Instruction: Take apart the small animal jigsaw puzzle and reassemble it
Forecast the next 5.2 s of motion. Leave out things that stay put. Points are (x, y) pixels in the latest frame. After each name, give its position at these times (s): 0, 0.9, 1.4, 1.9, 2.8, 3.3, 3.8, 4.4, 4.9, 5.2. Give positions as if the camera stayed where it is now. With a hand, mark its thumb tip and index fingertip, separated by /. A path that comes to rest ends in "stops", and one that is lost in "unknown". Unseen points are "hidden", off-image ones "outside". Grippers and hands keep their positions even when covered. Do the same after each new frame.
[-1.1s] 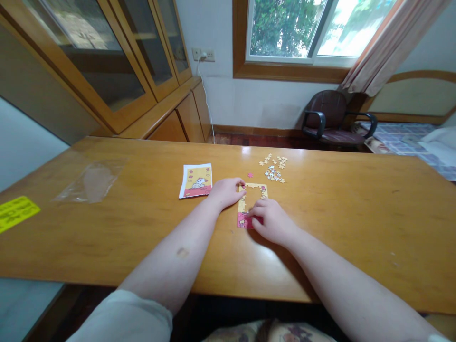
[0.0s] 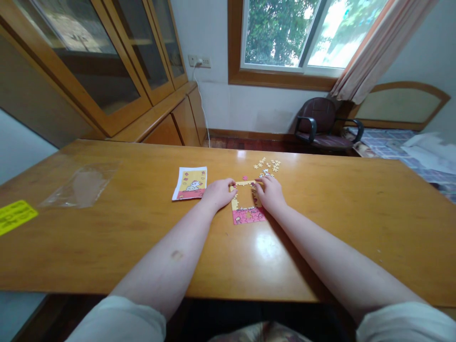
pink puzzle piece: (244, 178) (251, 193) (252, 210) (251, 211) (249, 212) (250, 212) (250, 211) (250, 211) (250, 211) hidden
right hand: (255, 184)/(255, 181) (252, 193)/(250, 189) (254, 215)/(250, 215) (253, 215)/(249, 215) (252, 216)/(249, 216) (253, 215)/(249, 216) (259, 205)/(259, 205) (254, 196)/(254, 186) (257, 193)/(255, 186) (285, 178)/(282, 176)

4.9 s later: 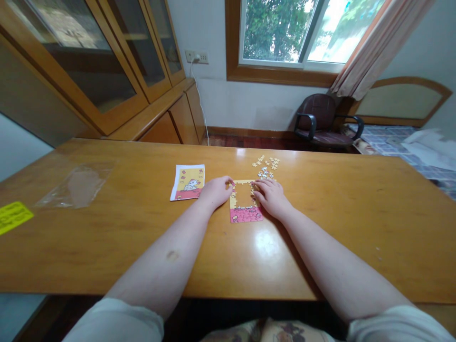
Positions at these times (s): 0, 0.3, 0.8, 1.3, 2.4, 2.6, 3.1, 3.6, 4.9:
right hand: (256, 191)/(254, 184) (284, 176)/(281, 174) (280, 173)/(277, 172) (280, 175)/(274, 174) (278, 172)/(272, 170) (277, 172)/(272, 169) (276, 170)/(271, 164) (285, 168)/(280, 168) (289, 165)/(282, 171)

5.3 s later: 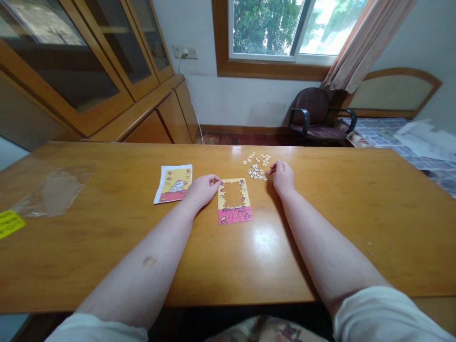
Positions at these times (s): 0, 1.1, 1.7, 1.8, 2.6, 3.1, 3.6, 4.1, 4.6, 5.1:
right hand: (278, 162)/(272, 168) (275, 162)/(269, 169) (271, 169)/(265, 167) (272, 168)/(266, 168) (273, 165)/(268, 172) (274, 164)/(268, 172) (265, 172)/(263, 170) (261, 179)/(257, 177) (265, 177)/(259, 175) (265, 180)/(263, 178)

